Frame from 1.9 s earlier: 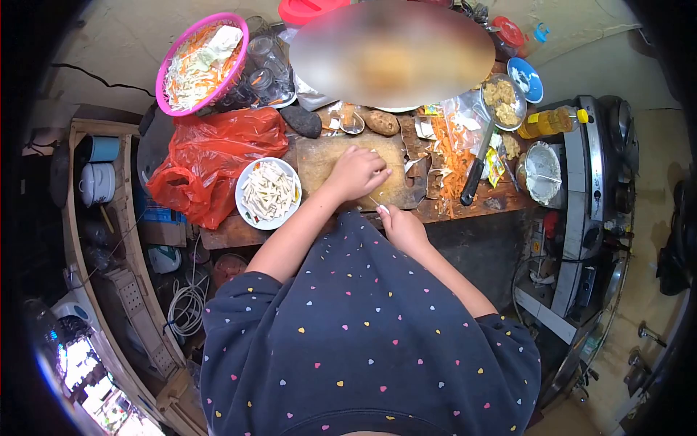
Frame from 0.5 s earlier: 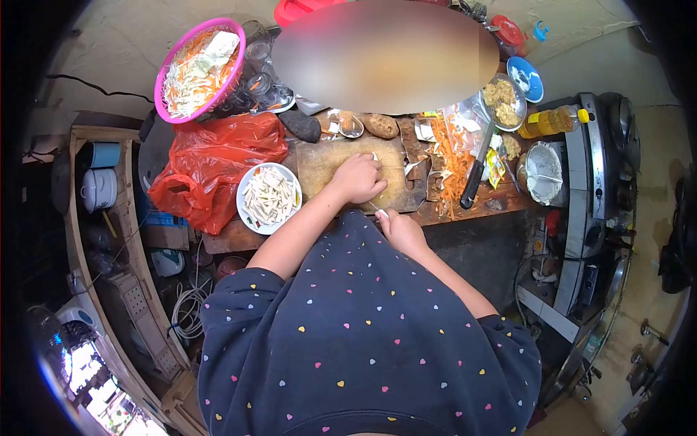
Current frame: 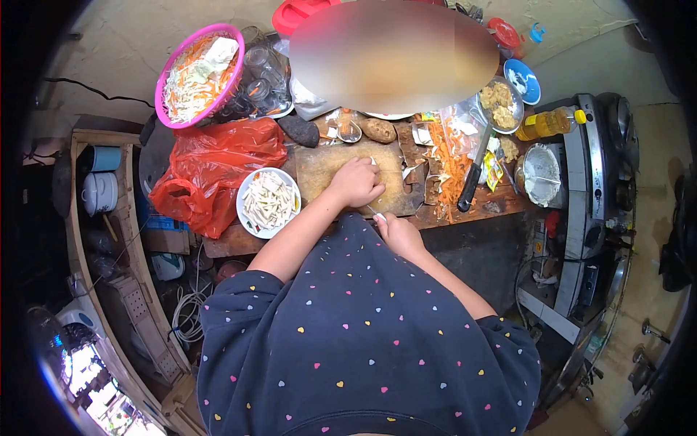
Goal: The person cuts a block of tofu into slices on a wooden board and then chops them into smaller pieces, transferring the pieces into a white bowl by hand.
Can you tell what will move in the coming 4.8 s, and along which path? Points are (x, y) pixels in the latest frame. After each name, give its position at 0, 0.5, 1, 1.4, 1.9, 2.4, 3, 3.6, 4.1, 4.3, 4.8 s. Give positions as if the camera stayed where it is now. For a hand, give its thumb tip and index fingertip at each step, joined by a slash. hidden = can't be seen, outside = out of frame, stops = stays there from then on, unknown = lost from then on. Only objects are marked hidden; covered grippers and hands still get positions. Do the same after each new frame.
small knife with white handle: (371, 210) (369, 209) (369, 209) (368, 209) (357, 195) (354, 192) (353, 193) (353, 195) (354, 194) (352, 192) (367, 199)
left hand: (382, 187)/(370, 189) (382, 187)/(370, 189) (381, 189)/(371, 190) (379, 190)/(371, 189) (398, 195)/(391, 191) (403, 203)/(394, 203) (398, 204)/(386, 205) (403, 212)/(393, 211) (397, 213)/(389, 211) (398, 211)/(392, 209) (340, 199)/(339, 189)
right hand: (376, 218)/(387, 227) (376, 218)/(386, 227) (373, 217)/(384, 228) (372, 216)/(383, 228) (374, 216)/(381, 225) (374, 217)/(379, 229) (375, 218)/(380, 231) (373, 224)/(375, 223) (372, 226)/(375, 229) (373, 220)/(374, 220) (380, 210)/(383, 232)

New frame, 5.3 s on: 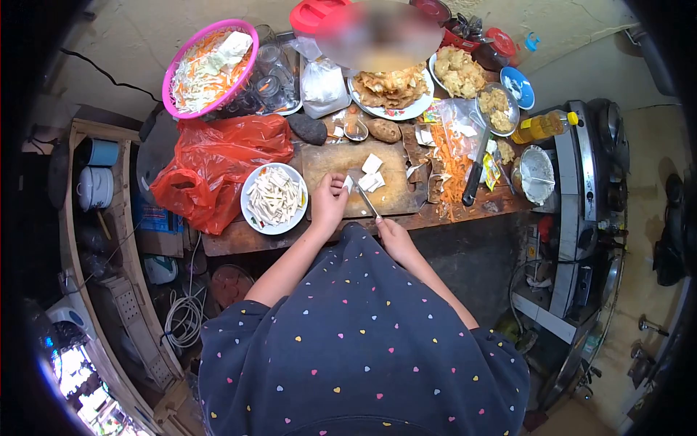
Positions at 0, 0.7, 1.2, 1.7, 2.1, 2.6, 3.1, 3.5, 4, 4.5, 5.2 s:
left hand: (347, 187)/(343, 180) (341, 177)/(337, 173) (351, 201)/(346, 181) (356, 199)/(348, 182) (353, 196)/(346, 179) (385, 191)/(398, 170) (352, 197)/(349, 182) (352, 200)/(347, 191) (352, 200)/(347, 195) (352, 200)/(347, 194) (383, 183)/(384, 163)

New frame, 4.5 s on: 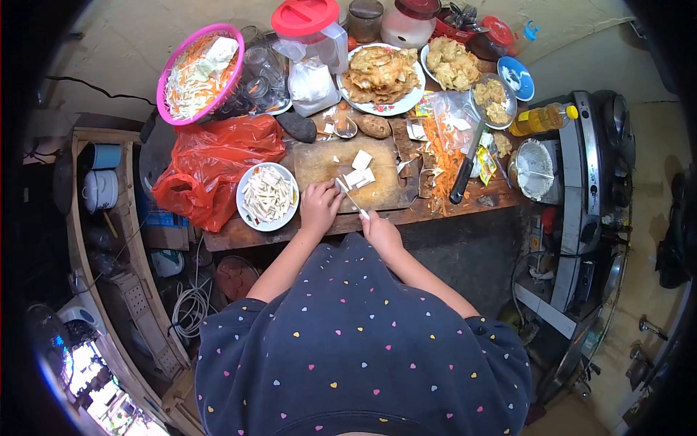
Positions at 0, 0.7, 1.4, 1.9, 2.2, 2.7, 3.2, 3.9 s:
left hand: (342, 197)/(337, 191) (371, 181)/(372, 160) (346, 191)/(340, 175) (339, 198)/(335, 189) (348, 185)/(346, 169) (360, 178)/(365, 154) (338, 198)/(334, 189) (360, 182)/(360, 159)

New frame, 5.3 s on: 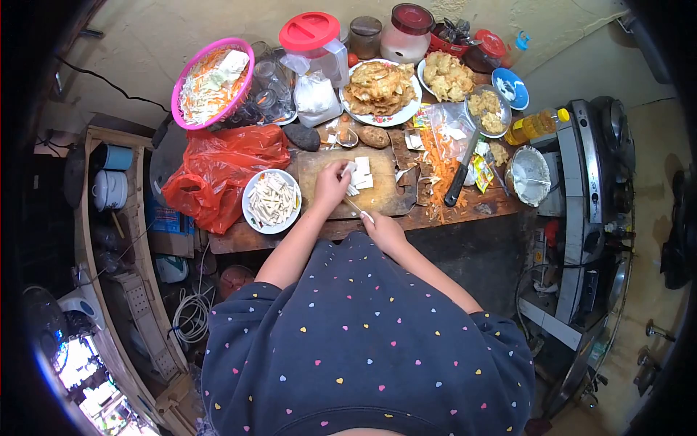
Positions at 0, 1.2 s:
left hand: (349, 173)/(346, 163) (339, 203)/(335, 195)

